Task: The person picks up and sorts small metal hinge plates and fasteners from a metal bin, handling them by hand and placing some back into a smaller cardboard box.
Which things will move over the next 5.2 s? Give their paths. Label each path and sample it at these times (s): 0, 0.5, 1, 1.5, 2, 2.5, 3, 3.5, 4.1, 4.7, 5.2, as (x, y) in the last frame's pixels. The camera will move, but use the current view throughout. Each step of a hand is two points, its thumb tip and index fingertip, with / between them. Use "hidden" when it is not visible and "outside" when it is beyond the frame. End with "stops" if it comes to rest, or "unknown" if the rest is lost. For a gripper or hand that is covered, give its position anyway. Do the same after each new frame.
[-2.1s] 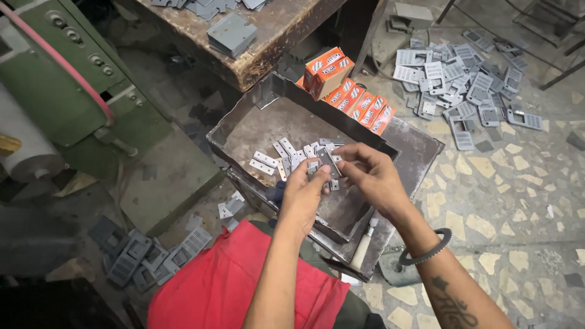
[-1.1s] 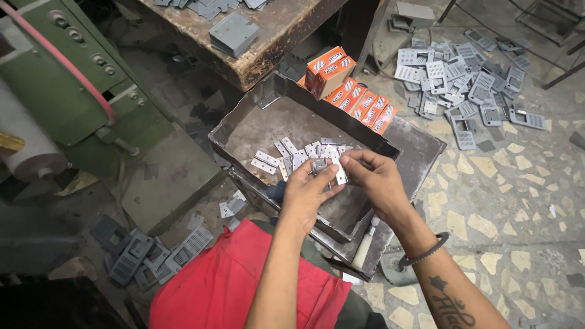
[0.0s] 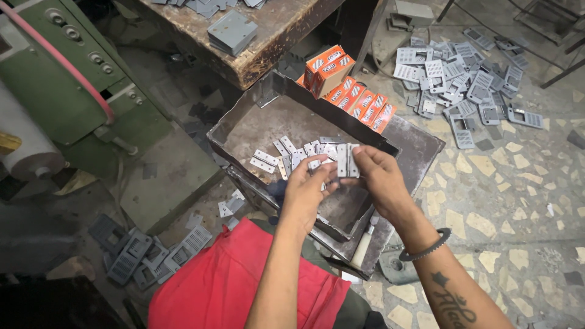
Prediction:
first bunch of small metal hinges: (338, 164) (340, 162) (331, 167) (332, 167) (339, 166) (346, 161) (339, 167) (336, 163) (328, 172) (336, 185) (336, 185)
small orange cardboard hinge box: (334, 75) (334, 75) (334, 75) (334, 75) (334, 75) (334, 75) (334, 75) (334, 75) (334, 75) (332, 71) (341, 89)
orange cardboard box lid: (335, 66) (335, 66) (335, 66) (335, 66) (335, 66) (335, 66) (335, 66) (335, 66) (335, 66) (334, 66) (342, 84)
left hand: (326, 167)/(326, 158) (328, 166)/(326, 160) (338, 171)/(330, 166) (342, 175)/(337, 168) (336, 169)/(335, 166) (317, 172)/(314, 153) (327, 168)/(334, 161) (325, 165)/(337, 165) (307, 162)/(312, 151) (304, 163)/(303, 153) (304, 160)/(304, 150)
right hand: (357, 149)/(344, 153) (366, 149)/(363, 135) (347, 158)/(337, 158) (348, 160)/(340, 160) (355, 156)/(344, 160) (362, 153)/(362, 134) (347, 159)/(339, 155) (347, 159)/(342, 160) (331, 165)/(330, 171) (316, 88)/(357, 46) (332, 106)/(365, 70)

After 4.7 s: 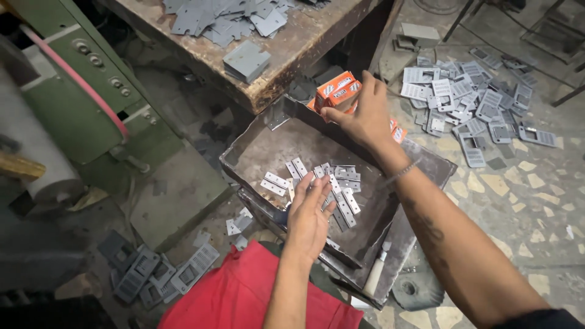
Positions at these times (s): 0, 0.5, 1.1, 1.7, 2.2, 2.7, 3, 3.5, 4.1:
small orange cardboard hinge box: (343, 96) (351, 113) (352, 111) (349, 121) (355, 121) (355, 121) (350, 115) stops
orange cardboard box lid: (345, 91) (352, 108) (354, 107) (368, 91) (487, 142) hidden hidden hidden hidden
second bunch of small metal hinges: hidden hidden hidden hidden (357, 116) (357, 116) (350, 112) (345, 112) (356, 107)
right hand: (327, 111)/(367, 72) (342, 128)/(374, 93) (345, 121)/(371, 92) (359, 96)/(379, 86) (497, 143)/(509, 153) (407, 132)/(421, 117) (339, 117)/(361, 110) (336, 115)/(356, 106) (333, 122)/(351, 101)

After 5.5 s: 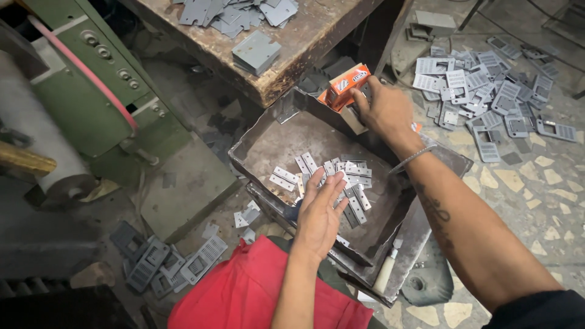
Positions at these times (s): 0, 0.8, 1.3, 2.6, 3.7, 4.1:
small orange cardboard hinge box: (356, 116) (370, 120) stops
second bunch of small metal hinges: (366, 95) (341, 152) (324, 190) (342, 190) stops
left hand: (327, 181)/(325, 169) (321, 178)/(335, 175) (337, 191)/(329, 173) (343, 189)/(341, 184) (356, 188)/(346, 184) (358, 188)/(346, 182)
right hand: (352, 93)/(369, 86) (319, 197)/(321, 171) (348, 214)/(354, 164) (378, 176)/(371, 172) (367, 182)/(367, 167) (370, 181)/(369, 166)

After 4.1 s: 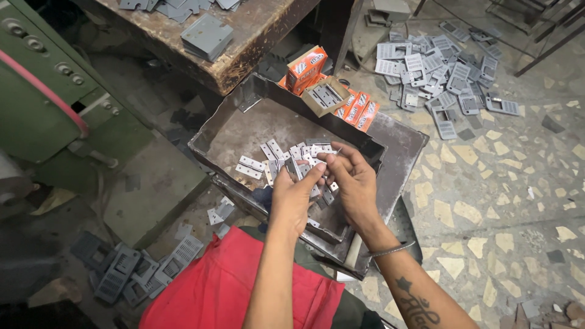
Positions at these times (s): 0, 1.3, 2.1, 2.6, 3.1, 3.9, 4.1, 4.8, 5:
left hand: (321, 166)/(310, 161) (316, 171)/(316, 164) (319, 170)/(320, 163) (315, 166)/(315, 158) (317, 170)/(322, 165) (322, 171)/(322, 165) (313, 169)/(315, 162) stops
right hand: (332, 158)/(330, 145) (337, 157)/(319, 156) (341, 156)/(322, 155) (344, 157)/(342, 142) (333, 161)/(325, 161) (342, 156)/(327, 157) (356, 151)/(341, 152) (338, 157)/(327, 151) (332, 161)/(322, 155)

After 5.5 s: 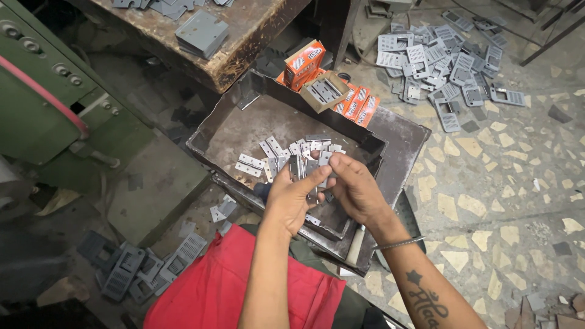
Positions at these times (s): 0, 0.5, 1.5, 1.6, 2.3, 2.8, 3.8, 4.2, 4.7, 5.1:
left hand: (325, 171)/(316, 157) (326, 173)/(321, 166) (304, 171)/(305, 158) (312, 168)/(311, 156) (320, 168)/(321, 162) (322, 170)/(315, 158) (315, 163)/(318, 159) (325, 169)/(317, 165) (327, 171)/(323, 165) (322, 168)/(323, 163)
right hand: (336, 159)/(318, 157) (337, 156)/(322, 154) (340, 155)/(344, 131) (339, 157)/(343, 133) (338, 156)/(330, 154) (341, 153)/(334, 151) (342, 156)/(350, 131) (333, 158)/(324, 157) stops

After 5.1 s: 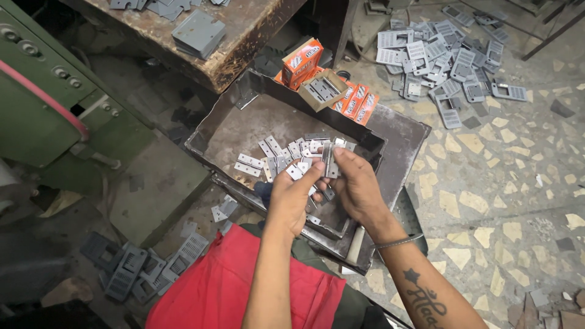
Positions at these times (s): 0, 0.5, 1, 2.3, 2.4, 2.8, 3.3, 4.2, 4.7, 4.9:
left hand: (319, 166)/(321, 161) (306, 162)/(301, 151) (315, 168)/(317, 156) (315, 165)/(311, 158) (315, 166)/(308, 157) (314, 165)/(307, 160) (323, 170)/(322, 160) (321, 168)/(321, 159) (324, 170)/(324, 160) (316, 165)/(321, 158)
right hand: (338, 151)/(323, 155) (346, 150)/(341, 134) (341, 152)/(334, 144) (336, 154)/(329, 153) (336, 153)/(325, 151) (331, 162)/(323, 156) (338, 154)/(329, 149) (336, 154)/(327, 151) (331, 156)/(325, 155) (337, 152)/(325, 153)

